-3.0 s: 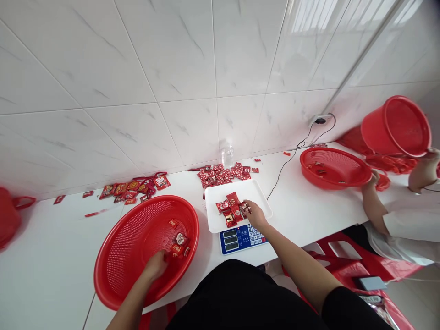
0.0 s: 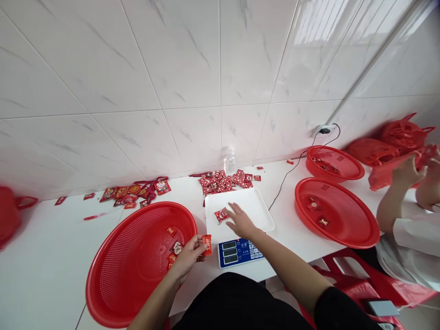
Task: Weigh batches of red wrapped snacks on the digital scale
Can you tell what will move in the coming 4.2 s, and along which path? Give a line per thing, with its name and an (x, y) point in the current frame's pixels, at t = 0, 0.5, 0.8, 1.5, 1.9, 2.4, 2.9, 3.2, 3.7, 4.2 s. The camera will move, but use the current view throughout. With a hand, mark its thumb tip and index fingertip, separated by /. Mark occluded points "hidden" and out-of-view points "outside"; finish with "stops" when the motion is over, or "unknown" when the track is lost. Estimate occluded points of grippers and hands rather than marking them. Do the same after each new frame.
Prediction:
large red plastic colander: (142, 264) (142, 264) (142, 264) (142, 264) (142, 264) (142, 264) (142, 264) (142, 264) (142, 268) (145, 233)
red and white snack packet: (221, 214) (226, 232) (234, 244) (317, 212) hidden hidden hidden hidden hidden hidden
small orange-red snack packet: (206, 244) (211, 245) (229, 248) (319, 217) (306, 219) (236, 223) stops
bunch of red wrapped snacks: (175, 251) (175, 251) (175, 251) (175, 251) (175, 251) (180, 250) (184, 238) (180, 246) (180, 246) (180, 215)
left hand: (210, 243)/(210, 241) (214, 245)/(214, 243) (236, 251)/(230, 247) (186, 243)/(184, 242) (178, 258)/(174, 247) (187, 262)/(179, 238) (189, 243)/(185, 232) (165, 247)/(160, 232) (131, 298)/(135, 296) (142, 276)/(139, 267)
right hand: (227, 221)/(224, 210) (227, 227)/(222, 229) (233, 240)/(232, 239) (316, 212)/(317, 207) (303, 212)/(307, 206) (242, 231)/(241, 219) (247, 239)/(244, 231) (244, 240)/(242, 232) (237, 247)/(235, 239) (237, 251)/(234, 243)

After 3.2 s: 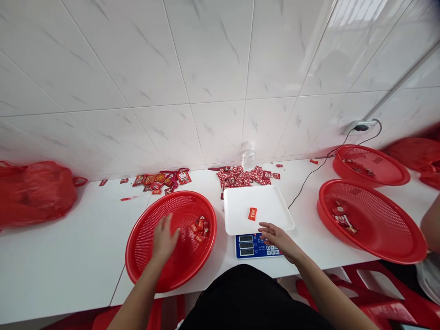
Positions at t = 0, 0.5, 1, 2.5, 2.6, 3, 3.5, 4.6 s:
large red plastic colander: (171, 241) (169, 242) (173, 213) (173, 253) stops
bunch of red wrapped snacks: (199, 229) (199, 229) (200, 201) (244, 220) stops
large red snack packet: (184, 177) (184, 177) (184, 177) (184, 177) (184, 177) (184, 177) (190, 186) (243, 203)
left hand: (187, 228)/(182, 215) (159, 266)/(162, 265) (170, 249)/(167, 241) (129, 250)/(106, 251) (129, 250)/(106, 251) (190, 186)/(188, 180) (192, 184)/(188, 180) (191, 189)/(189, 185)
right hand: (262, 231)/(259, 224) (255, 237)/(252, 230) (255, 240)/(251, 232) (243, 239)/(240, 232) (243, 239)/(240, 232) (239, 230)/(237, 227) (235, 223)/(233, 223) (239, 236)/(238, 233)

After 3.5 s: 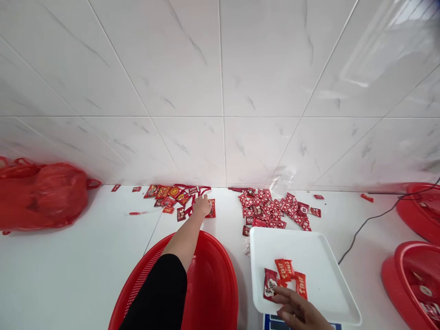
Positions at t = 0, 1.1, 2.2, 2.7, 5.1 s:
large red snack packet: (209, 208) (281, 249) stops
small red wrapped candy: hidden hidden (250, 233) (275, 268) (275, 268)
left hand: (210, 205)/(207, 199) (210, 215)/(208, 209) (248, 235)/(249, 226) (233, 303)/(219, 261) (245, 259)/(242, 257)
right hand: (281, 309)/(269, 290) outside/(277, 310) outside/(269, 310) outside outside

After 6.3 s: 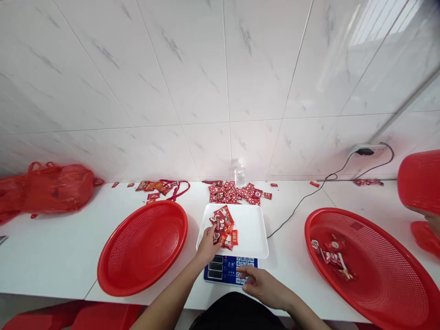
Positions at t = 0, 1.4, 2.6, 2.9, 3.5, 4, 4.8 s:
large red plastic colander: (143, 247) (143, 224) (79, 215) stops
red colander full of snacks: hidden hidden (53, 270) (53, 270) (128, 236) (131, 228) (131, 228)
left hand: (219, 243)/(216, 224) (167, 252)/(179, 234) (207, 244)/(209, 232) (183, 246)/(182, 245) (163, 250)/(167, 251) (202, 242)/(202, 239) (213, 224)/(217, 217)
right hand: (245, 289)/(237, 272) (214, 248)/(212, 238) (236, 240)/(234, 232) (235, 240)/(234, 230) (236, 249)/(235, 239) (230, 243)/(233, 231) (235, 231)/(240, 226)

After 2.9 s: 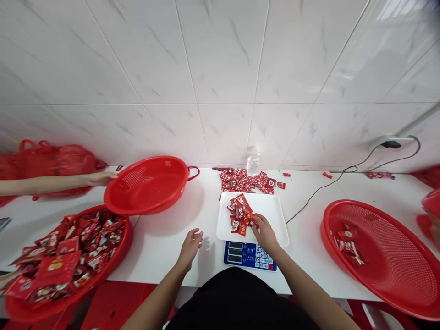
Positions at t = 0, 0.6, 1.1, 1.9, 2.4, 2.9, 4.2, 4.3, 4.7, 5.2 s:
red colander full of snacks: (70, 261) (150, 223) (161, 221) stops
bunch of red wrapped snacks: (240, 217) (240, 217) (240, 217) (240, 216) (240, 221) (247, 235) (285, 237) (313, 236) (389, 248) (380, 260)
left hand: (203, 232)/(201, 231) (181, 235)/(185, 236) (224, 229)/(222, 225) (231, 210)/(234, 204) (231, 214)/(231, 215) (246, 235)/(247, 224) (240, 232)/(240, 228) (235, 234)/(234, 230) (234, 234)/(232, 229) (223, 229)/(221, 218)
right hand: (254, 227)/(252, 217) (255, 235)/(252, 225) (250, 230)/(251, 218) (255, 218)/(259, 213) (257, 222)/(256, 216) (245, 230)/(244, 225) (278, 226)/(276, 221) (303, 224)/(301, 220) (387, 240)/(390, 242) (326, 219)/(329, 214)

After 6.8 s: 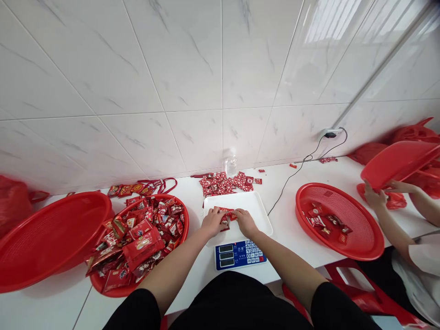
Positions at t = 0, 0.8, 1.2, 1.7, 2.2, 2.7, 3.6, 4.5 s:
large red snack packet: (227, 214) (230, 220) (235, 219) (231, 223) (227, 226) (232, 221) (231, 221) (231, 224)
small red and white snack packet: (223, 225) (218, 221) (220, 220) (217, 225) (216, 230) (216, 224) hidden (225, 210)
left hand: (227, 226)/(228, 215) (224, 216)/(225, 214) (223, 214)/(221, 210) (217, 219)/(216, 218) (222, 224)/(219, 223) (213, 220)/(213, 217) (219, 219)/(219, 213) (172, 239)/(168, 229)
right hand: (238, 219)/(230, 212) (242, 209)/(236, 209) (236, 215)/(236, 215) (239, 208)/(240, 208) (223, 232)/(224, 230) (237, 218)/(239, 218) (235, 218)/(233, 215) (254, 226)/(254, 219)

